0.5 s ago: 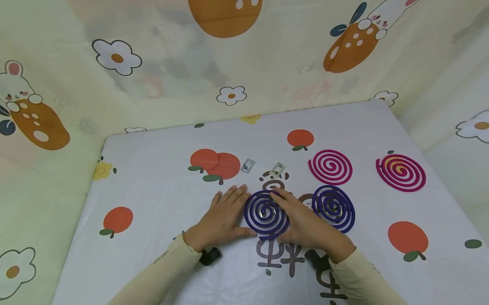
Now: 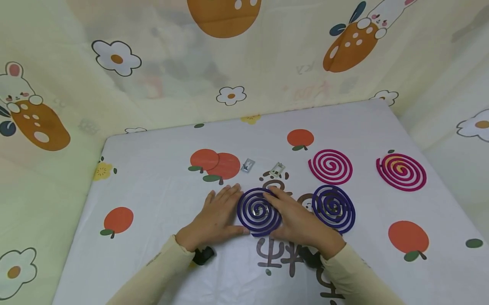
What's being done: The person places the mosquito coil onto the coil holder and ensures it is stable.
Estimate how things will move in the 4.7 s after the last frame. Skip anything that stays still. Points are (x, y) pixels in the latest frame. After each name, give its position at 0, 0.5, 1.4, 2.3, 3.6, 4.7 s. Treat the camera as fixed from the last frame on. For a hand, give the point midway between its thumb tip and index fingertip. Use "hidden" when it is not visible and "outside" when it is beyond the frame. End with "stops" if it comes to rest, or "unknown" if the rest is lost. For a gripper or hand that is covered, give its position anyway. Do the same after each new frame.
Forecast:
purple mosquito coil: (260, 211) (242, 203) (219, 189) stops
left hand: (254, 209) (238, 201) (216, 189) unknown
right hand: (273, 212) (257, 203) (235, 189) stops

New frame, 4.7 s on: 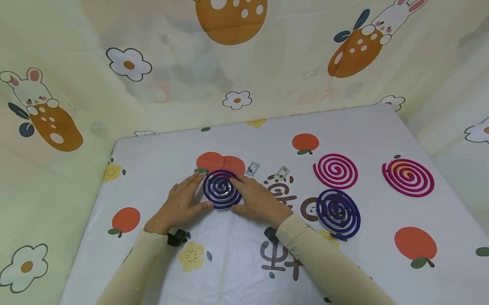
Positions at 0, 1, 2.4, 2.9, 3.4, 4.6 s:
small metal coil holder: (283, 173) (283, 173) (283, 173) (283, 173) (284, 172) (286, 188)
left hand: (219, 187) (273, 184) (295, 186) (295, 186) (291, 170) (291, 184)
right hand: (240, 191) (322, 158) (345, 163) (343, 163) stops

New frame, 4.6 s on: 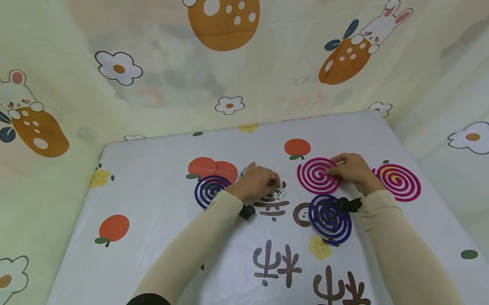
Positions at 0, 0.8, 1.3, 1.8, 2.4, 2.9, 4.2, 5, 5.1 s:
pink mosquito coil: (319, 175) (312, 176) (306, 177) (297, 176) (280, 185) (262, 202) (259, 213) stops
small metal coil holder: (279, 192) (276, 203) (272, 208) (265, 211) (262, 213) hidden hidden hidden hidden
left hand: (283, 188) (278, 203) (274, 208) (269, 212) (261, 217) (265, 222) unknown
right hand: (332, 166) (325, 164) (320, 164) (311, 162) (295, 171) (279, 187) (272, 199) stops

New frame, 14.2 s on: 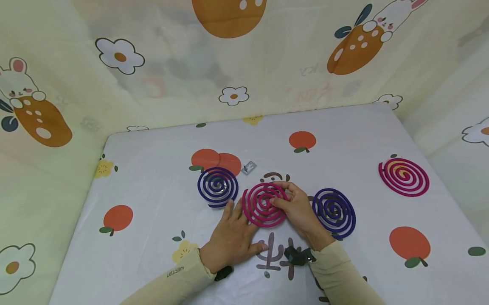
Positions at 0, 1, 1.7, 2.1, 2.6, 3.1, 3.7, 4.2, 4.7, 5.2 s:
right hand: (279, 191) (280, 190) (280, 191) (278, 192) (277, 192) (275, 192) (277, 191) (278, 189) (282, 202) (285, 197)

